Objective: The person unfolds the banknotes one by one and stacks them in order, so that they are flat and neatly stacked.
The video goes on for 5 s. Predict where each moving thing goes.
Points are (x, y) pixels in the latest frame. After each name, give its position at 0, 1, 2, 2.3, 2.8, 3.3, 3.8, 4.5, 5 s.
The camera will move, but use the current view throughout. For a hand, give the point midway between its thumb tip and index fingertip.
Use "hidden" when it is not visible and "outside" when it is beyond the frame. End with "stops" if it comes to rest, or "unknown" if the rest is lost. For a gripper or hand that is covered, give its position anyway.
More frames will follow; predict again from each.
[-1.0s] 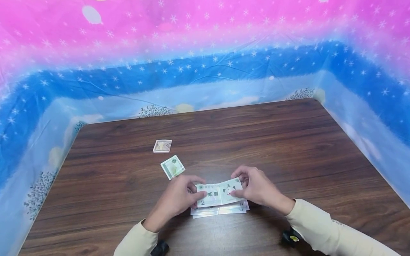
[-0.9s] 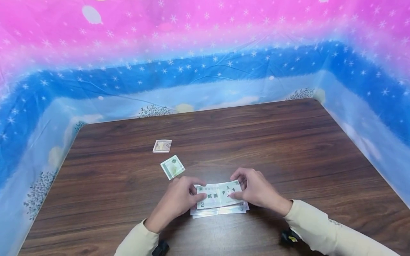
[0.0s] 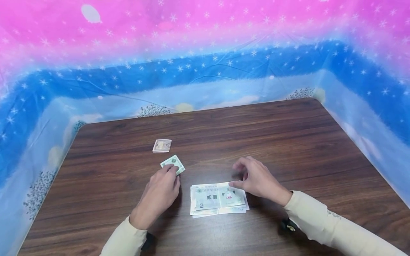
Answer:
green 2-yuan banknote: (172, 166) (197, 166) (206, 165) (211, 166) (210, 168) (210, 170) (214, 172) stops
left hand: (176, 172) (196, 172) (208, 172) (212, 172) (198, 161) (204, 162) (209, 166) (210, 167) (206, 168)
right hand: (227, 175) (217, 164) (213, 156) (214, 155) (214, 157) (207, 168) (206, 171) (209, 173) (214, 172)

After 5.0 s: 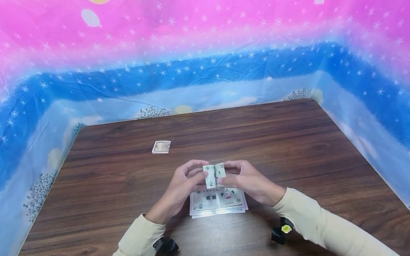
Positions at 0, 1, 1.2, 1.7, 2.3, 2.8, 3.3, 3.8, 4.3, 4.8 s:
green 2-yuan banknote: (215, 175) (216, 197) stops
small brown banknote: (161, 147) (161, 147) (161, 147) (162, 147) (179, 150) (200, 157) (204, 158) (210, 157) (208, 160) (211, 160)
left hand: (205, 168) (199, 190) (198, 187) (163, 152) (177, 157) (198, 163) (203, 165) (199, 155) (199, 156) (206, 158)
right hand: (213, 173) (223, 187) (224, 186) (222, 162) (215, 152) (209, 152) (208, 151) (213, 153) (210, 157) (207, 161)

